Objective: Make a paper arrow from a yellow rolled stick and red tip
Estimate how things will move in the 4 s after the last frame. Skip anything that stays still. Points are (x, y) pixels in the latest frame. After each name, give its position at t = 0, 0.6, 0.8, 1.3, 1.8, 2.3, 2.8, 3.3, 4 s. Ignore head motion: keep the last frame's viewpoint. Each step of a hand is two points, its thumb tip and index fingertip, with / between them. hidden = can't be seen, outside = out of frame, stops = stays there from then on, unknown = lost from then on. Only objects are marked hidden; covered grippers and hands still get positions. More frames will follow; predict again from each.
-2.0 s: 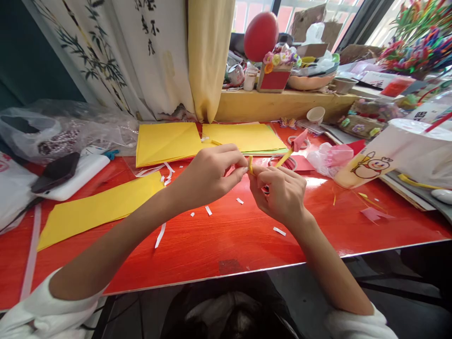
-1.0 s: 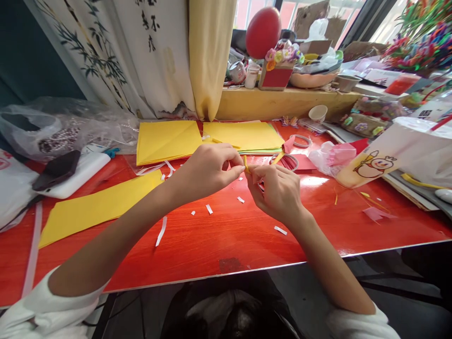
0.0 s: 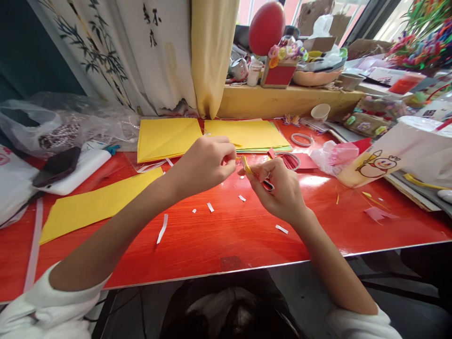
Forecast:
paper arrow with yellow rolled shaft and red tip: (258, 167) (270, 162) (270, 162) (256, 165) (253, 166) (251, 167) (252, 169) (248, 169) (261, 208)
left hand: (233, 161)/(233, 170) (239, 167)/(242, 175) (238, 167)/(240, 176) (239, 167)/(241, 175) (239, 167)/(243, 177) (239, 168)/(244, 177) (238, 167)/(238, 176) (218, 145)/(227, 145) (253, 166)/(259, 170)
right hand: (251, 178)/(260, 181) (254, 176)/(256, 181) (254, 176)/(254, 182) (249, 174)/(262, 178) (251, 174)/(265, 178) (249, 175)/(265, 178) (253, 172)/(271, 176) (255, 167)/(270, 169) (255, 163)/(264, 165)

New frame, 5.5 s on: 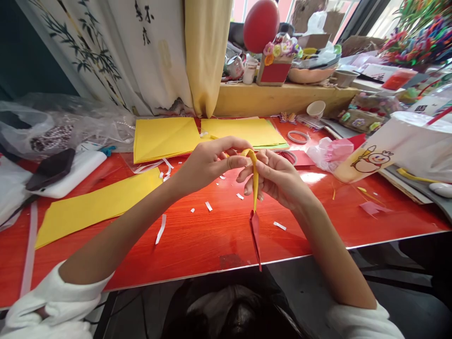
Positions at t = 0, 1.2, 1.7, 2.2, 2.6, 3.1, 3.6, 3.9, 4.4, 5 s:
paper arrow with yellow rolled shaft and red tip: (255, 197) (260, 212) (255, 203) (258, 182) (244, 140) (236, 134) (234, 135) (235, 137) (235, 140) (233, 143)
left hand: (252, 159)/(253, 154) (256, 170)/(252, 169) (250, 172)/(246, 172) (247, 195)/(250, 172) (236, 153)/(239, 137) (229, 155)/(226, 142) (228, 154)/(226, 141) (227, 155)/(228, 143) (229, 155)/(231, 143) (226, 154)/(235, 143)
right hand: (256, 160)/(263, 164) (258, 179)/(248, 177) (256, 173)/(250, 175) (252, 163)/(263, 169) (282, 150)/(295, 156) (237, 187)/(229, 191) (233, 196)/(216, 175) (228, 199)/(224, 175) (248, 195)/(233, 175) (262, 196)/(242, 184)

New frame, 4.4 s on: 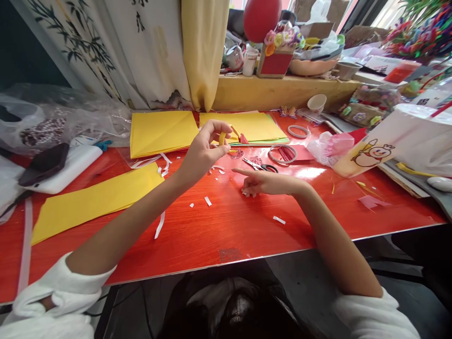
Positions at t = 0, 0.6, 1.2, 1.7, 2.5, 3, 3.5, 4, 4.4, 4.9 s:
paper arrow with yellow rolled shaft and red tip: (234, 133) (232, 135) (230, 136) (232, 138) (267, 161) (268, 151) (273, 146) (254, 138) (261, 138) (275, 144)
left hand: (228, 148)/(230, 136) (225, 148)/(234, 135) (224, 145)/(235, 133) (226, 146)/(236, 135) (257, 177)/(245, 164) (243, 159)/(247, 147) (245, 168)/(253, 159) (254, 180)/(261, 168) (245, 166)/(260, 167) (243, 157)/(263, 150)
right hand: (247, 190)/(232, 169) (261, 190)/(241, 178) (262, 190)/(242, 176) (259, 195)/(239, 172) (259, 160)/(239, 161) (255, 159)/(250, 159) (255, 162)/(247, 159) (261, 161)/(242, 148) (258, 165)/(246, 172) (261, 159)/(247, 159)

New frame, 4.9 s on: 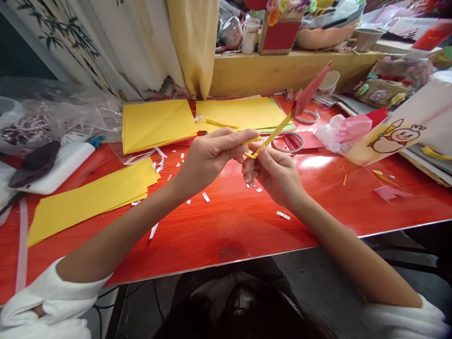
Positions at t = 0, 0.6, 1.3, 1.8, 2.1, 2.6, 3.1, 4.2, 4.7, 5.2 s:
paper arrow with yellow rolled shaft and red tip: (278, 130) (265, 129) (259, 136) (266, 174) (275, 150) (275, 146) (268, 149) (260, 144) (254, 145) (263, 139)
left hand: (240, 147)/(263, 138) (247, 151)/(255, 146) (239, 155)/(250, 157) (244, 153)/(243, 162) (242, 144)/(245, 141) (240, 149)/(251, 151) (238, 156)/(251, 160) (249, 168)/(255, 160) (245, 167)/(253, 155) (247, 157)/(250, 155)
right hand: (261, 149)/(245, 149) (260, 146)/(245, 156) (252, 160)/(240, 171) (231, 179)/(217, 186) (256, 152)/(248, 157) (259, 151)/(253, 161) (251, 156)/(246, 165) (251, 165)/(246, 178) (249, 167)/(243, 181) (257, 156)/(246, 161)

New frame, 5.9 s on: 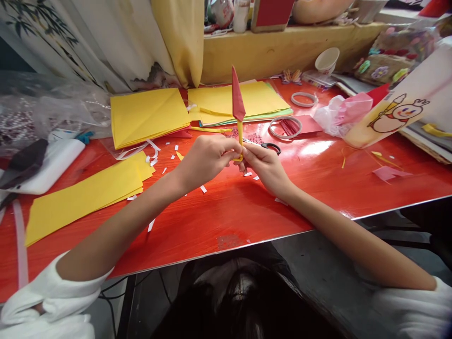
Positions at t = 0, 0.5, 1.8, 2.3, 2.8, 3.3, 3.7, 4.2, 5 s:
paper arrow with yellow rolled shaft and red tip: (240, 125) (240, 129) (231, 123) (232, 128) (229, 126) (227, 133) (227, 134) (221, 138) (221, 141)
left hand: (237, 153)/(245, 158) (238, 154)/(237, 154) (238, 155)/(244, 148) (233, 147)/(243, 150) (231, 153)/(240, 152) (233, 155)/(231, 142) (240, 154)/(235, 141) (240, 146)/(234, 154) (240, 146)/(234, 156)
right hand: (244, 149)/(230, 151) (242, 154)/(230, 155) (244, 147)/(236, 136) (241, 152)/(233, 140) (241, 156)/(231, 142) (240, 158)/(229, 142) (239, 159)/(227, 151) (241, 151)/(229, 156) (244, 148)/(241, 147)

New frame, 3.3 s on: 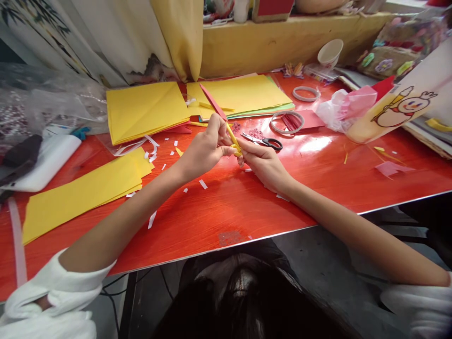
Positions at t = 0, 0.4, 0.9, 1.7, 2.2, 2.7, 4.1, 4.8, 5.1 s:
paper arrow with yellow rolled shaft and red tip: (228, 127) (228, 129) (222, 133) (222, 136) (224, 140) (232, 146) (236, 124) (234, 131) (227, 134)
left hand: (234, 151)/(232, 136) (242, 149)/(236, 136) (242, 140)/(235, 150) (241, 140)/(235, 151) (241, 148)/(235, 153) (244, 157)/(240, 155) (235, 143)/(238, 145) (237, 147)/(235, 153) (223, 124)/(224, 134)
right hand: (241, 153)/(230, 137) (240, 154)/(228, 146) (243, 146)/(231, 151) (246, 143)/(243, 142) (241, 148)/(237, 153) (242, 158)/(237, 136) (241, 144)/(236, 151) (239, 148)/(240, 160) (238, 145)/(241, 161)

